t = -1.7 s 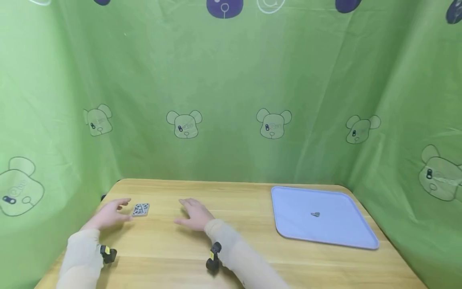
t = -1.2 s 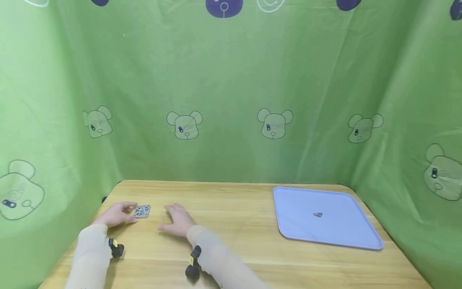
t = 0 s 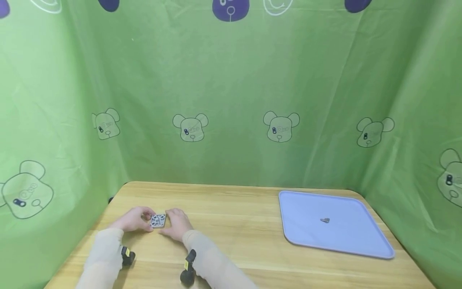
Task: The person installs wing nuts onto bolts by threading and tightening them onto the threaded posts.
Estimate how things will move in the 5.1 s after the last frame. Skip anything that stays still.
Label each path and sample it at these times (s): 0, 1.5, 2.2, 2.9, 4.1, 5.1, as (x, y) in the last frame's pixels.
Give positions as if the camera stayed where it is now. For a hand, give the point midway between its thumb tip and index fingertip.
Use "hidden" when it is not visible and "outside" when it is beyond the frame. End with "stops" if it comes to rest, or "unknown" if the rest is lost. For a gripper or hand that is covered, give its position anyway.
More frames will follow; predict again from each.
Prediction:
square perforated metal plate: (158, 220) (195, 220) (219, 223) (235, 229) stops
left hand: (167, 221) (204, 221) (228, 224) (243, 229) stops
right hand: (175, 219) (212, 218) (236, 223) (252, 228) (267, 212) (335, 197)

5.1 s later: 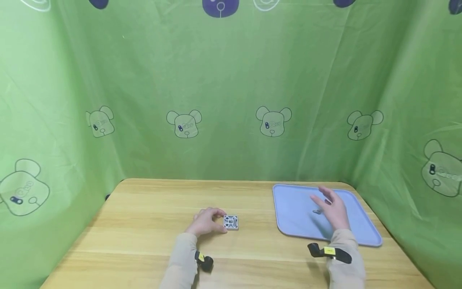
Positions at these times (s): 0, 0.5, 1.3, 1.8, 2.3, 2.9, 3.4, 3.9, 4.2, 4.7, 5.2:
right hand: (326, 189) (327, 201) (328, 211) (324, 213) (328, 210) (325, 211) (323, 213) (321, 211) (326, 206) (320, 207) (320, 213)

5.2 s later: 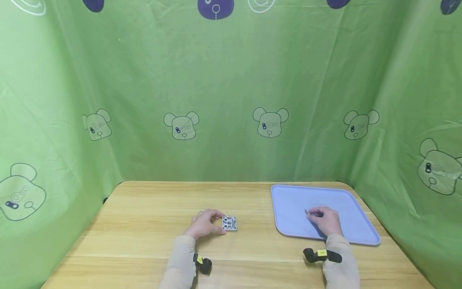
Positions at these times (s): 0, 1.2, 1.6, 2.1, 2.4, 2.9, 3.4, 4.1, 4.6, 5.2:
small metal wing nut: (307, 212) (306, 202) (292, 200) (269, 199) (257, 202) (239, 207) (232, 215) stops
right hand: (318, 213) (319, 203) (305, 200) (282, 200) (269, 202) (253, 208) (246, 214) stops

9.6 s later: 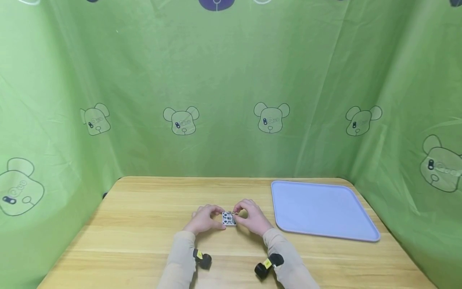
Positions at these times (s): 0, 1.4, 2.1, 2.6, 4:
right hand: (245, 214) (245, 214) (244, 212) (249, 200) (242, 209)

